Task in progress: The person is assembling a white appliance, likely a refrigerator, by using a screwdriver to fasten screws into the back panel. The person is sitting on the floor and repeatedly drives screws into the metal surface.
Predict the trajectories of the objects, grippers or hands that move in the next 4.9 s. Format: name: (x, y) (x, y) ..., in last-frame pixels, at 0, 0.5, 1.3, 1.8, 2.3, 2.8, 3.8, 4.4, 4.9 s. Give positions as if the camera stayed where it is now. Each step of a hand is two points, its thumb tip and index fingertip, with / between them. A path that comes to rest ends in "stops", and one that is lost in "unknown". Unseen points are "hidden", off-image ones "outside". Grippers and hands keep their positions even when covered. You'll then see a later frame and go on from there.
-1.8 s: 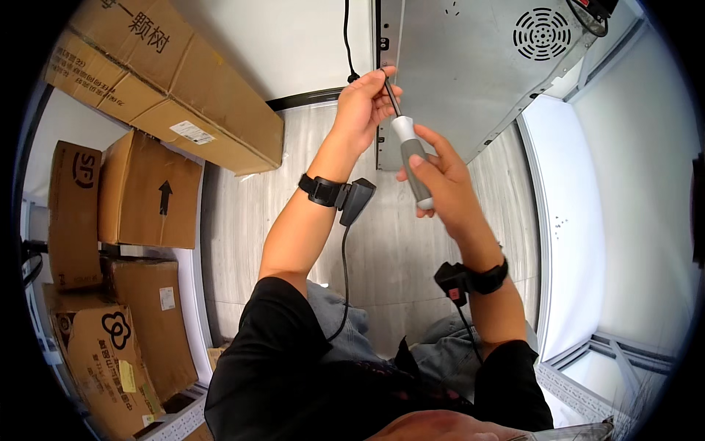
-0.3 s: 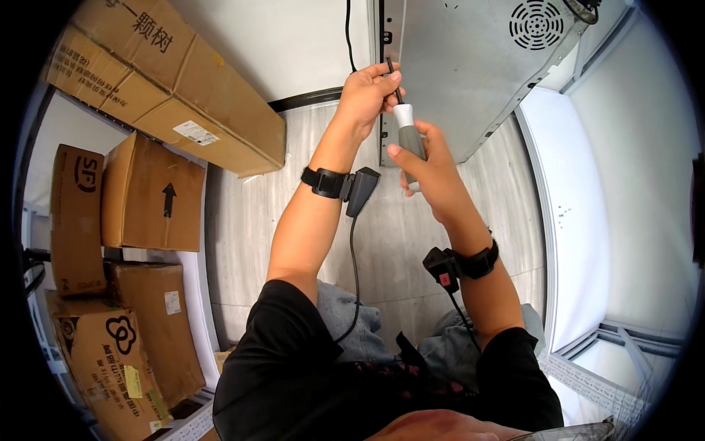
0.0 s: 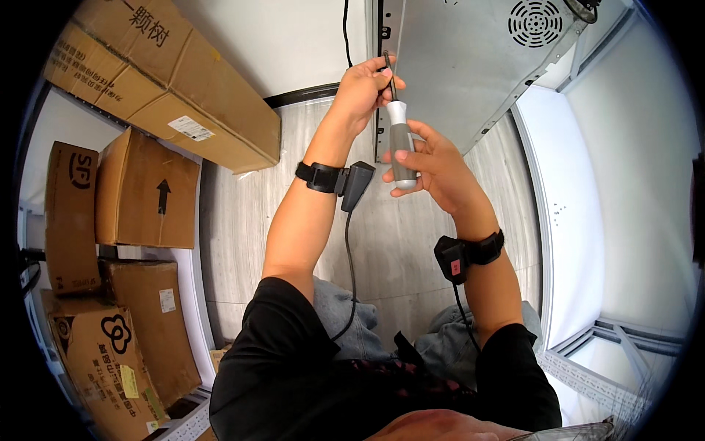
gray and white screwdriver: (398, 119) (392, 120) (397, 122) (391, 123) (390, 122) (388, 127) (531, 237) (528, 259) (533, 246)
small metal screw: hidden hidden hidden (386, 53) (385, 53) (380, 58) (528, 193) (532, 197) hidden
left hand: (393, 70)/(396, 63) (395, 72)/(394, 63) (393, 79)/(388, 66) (393, 80)/(385, 66) (392, 80)/(384, 64) (374, 68)/(384, 65) (530, 187)/(529, 191) (530, 200)/(529, 197) (527, 194)/(526, 191)
right hand: (397, 150)/(398, 127) (391, 156)/(390, 136) (385, 163)/(385, 146) (385, 162)/(382, 149) (386, 161)/(381, 149) (386, 171)/(382, 152) (535, 244)/(527, 245) (528, 266)/(523, 263) (534, 253)/(529, 250)

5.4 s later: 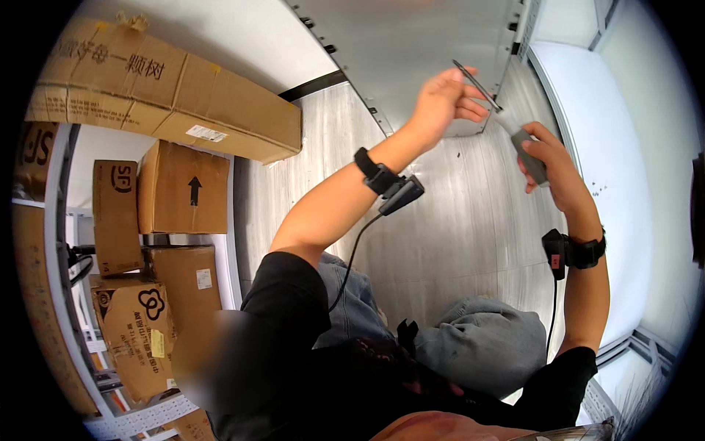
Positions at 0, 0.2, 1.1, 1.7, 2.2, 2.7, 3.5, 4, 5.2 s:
gray and white screwdriver: (509, 123) (415, 105) (374, 121) (379, 122) (379, 124) (376, 125) (376, 126) (374, 127) (601, 245)
small metal screw: hidden hidden hidden (360, 63) (362, 63) (361, 64) (361, 63) (365, 65) (593, 180)
left hand: (460, 67)/(476, 69) (378, 56)/(399, 56) (366, 73)/(377, 71) (374, 74)/(379, 73) (375, 77)/(378, 74) (374, 77)/(378, 73) (366, 72)/(376, 71) (359, 68)/(374, 71) (593, 170)/(594, 174)
right hand: (526, 132)/(517, 133) (424, 118)/(426, 122) (390, 131)/(377, 133) (367, 149)/(384, 137) (367, 158)/(383, 141) (367, 159)/(377, 145) (369, 168)/(378, 145) (368, 169)/(375, 149) (604, 260)/(598, 259)

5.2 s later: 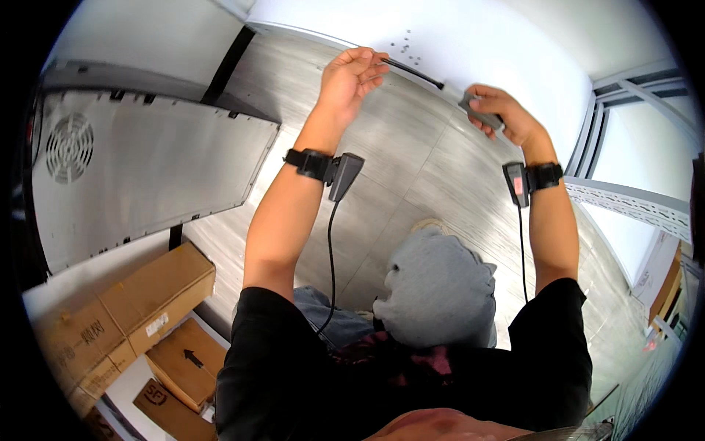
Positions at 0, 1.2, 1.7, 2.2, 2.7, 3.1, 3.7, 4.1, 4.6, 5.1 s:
gray and white screwdriver: (454, 94) (394, 95) (248, 206) (260, 243) (257, 244) (253, 249) (256, 241) stops
left hand: (369, 52)/(374, 53) (316, 88)/(323, 83) (209, 209)/(218, 193) (221, 218)/(228, 208) (218, 211)/(223, 201) (218, 211)/(222, 202) (221, 210)/(222, 203) stops
right hand: (472, 102)/(468, 106) (412, 102)/(408, 103) (260, 212)/(280, 206) (274, 255)/(277, 245) (269, 252)/(270, 249) (270, 250)/(265, 258) (264, 263)/(269, 243) (270, 258)/(270, 243) (275, 262)/(270, 248) (276, 267)/(269, 246)

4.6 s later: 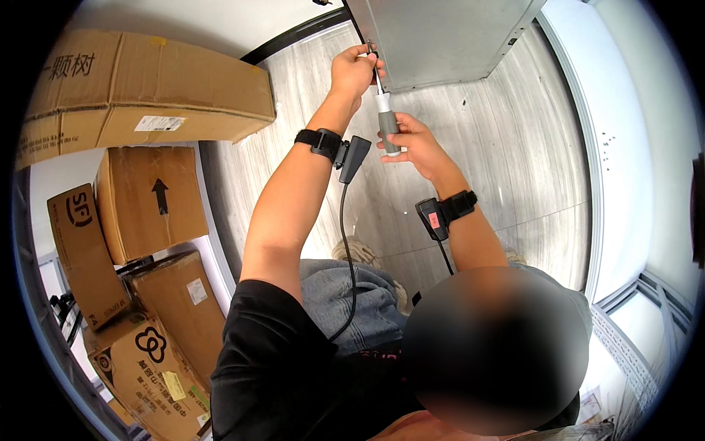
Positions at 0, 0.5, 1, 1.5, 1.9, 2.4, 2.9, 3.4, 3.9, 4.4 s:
gray and white screwdriver: (383, 104) (381, 104) (385, 104) (385, 105) (388, 104) (386, 104) (390, 105) (398, 110) (522, 23) (601, 152)
small metal screw: (369, 44) (368, 44) (370, 44) (368, 44) (368, 44) (368, 44) (367, 50) (366, 56) outside hidden
left hand: (377, 54)/(375, 50) (377, 55)/(375, 50) (377, 52)/(376, 50) (372, 53)/(374, 49) (374, 45)/(376, 50) (377, 55)/(375, 51) (371, 46)/(377, 50) (361, 50)/(373, 53) outside (577, 88)/(579, 93)
right hand: (386, 135)/(383, 122) (381, 141)/(380, 121) (383, 143)/(383, 125) (385, 142)/(383, 122) (393, 128)/(385, 119) (393, 127)/(387, 118) (382, 134)/(391, 119) (399, 135)/(404, 123) (563, 52)/(555, 48) (605, 168)/(601, 162)

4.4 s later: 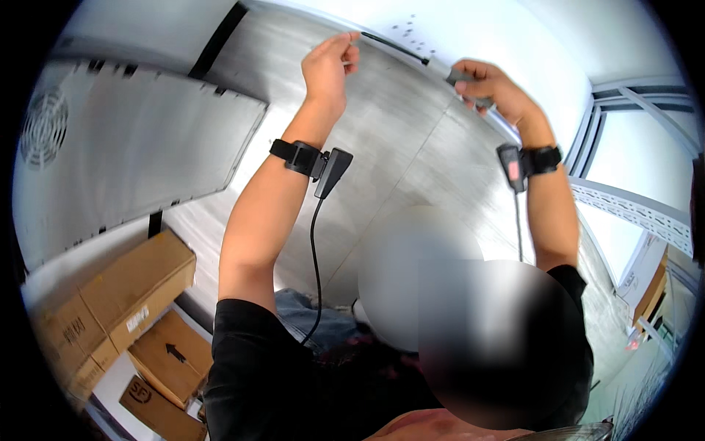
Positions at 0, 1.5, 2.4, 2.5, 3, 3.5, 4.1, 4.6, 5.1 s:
gray and white screwdriver: (437, 69) (286, 162) (252, 216) (250, 214) (250, 211) (252, 209) (255, 206) (255, 208) (252, 211)
left hand: (345, 37)/(357, 35) (252, 175)/(263, 158) (222, 187)/(228, 175) (218, 187)/(224, 176) (218, 186)/(223, 176) (226, 180)/(228, 177) stops
right hand: (454, 84)/(448, 79) (306, 176)/(314, 164) (261, 226)/(265, 220) (261, 223)/(263, 217) (264, 216)/(261, 215) (263, 227)/(265, 218) (267, 230)/(272, 214) (271, 236)/(274, 226) (267, 239)/(266, 227)

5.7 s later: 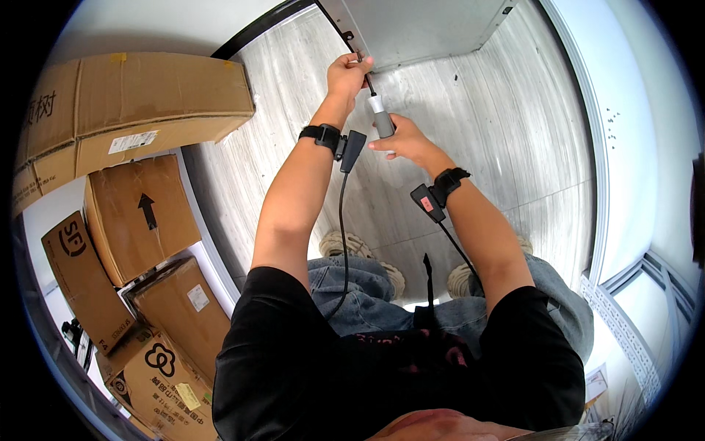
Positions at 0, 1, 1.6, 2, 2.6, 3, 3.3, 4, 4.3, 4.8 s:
gray and white screwdriver: (376, 105) (371, 108) (394, 112) (487, 75) (614, 154) (591, 190) (591, 188) (556, 123) (527, 105) (501, 98)
small metal screw: (359, 53) (359, 53) (366, 60) (417, 34) (560, 93) (599, 122) hidden hidden hidden hidden
left hand: (367, 60)/(365, 58) (358, 57)/(367, 57) (362, 55)/(374, 59) (411, 28)/(422, 29) (600, 96)/(599, 103) (598, 123)/(596, 118) (594, 123)/(592, 119) (538, 74)/(540, 76) (498, 63)/(503, 64) (476, 62)/(477, 63)
right hand: (373, 142)/(375, 130) (377, 143)/(375, 134) (406, 142)/(402, 133) (522, 103)/(513, 97) (624, 185)/(617, 163) (591, 214)/(588, 197) (590, 213)/(588, 195) (567, 151)/(558, 132) (540, 128)/(531, 118) (512, 115)/(504, 114)

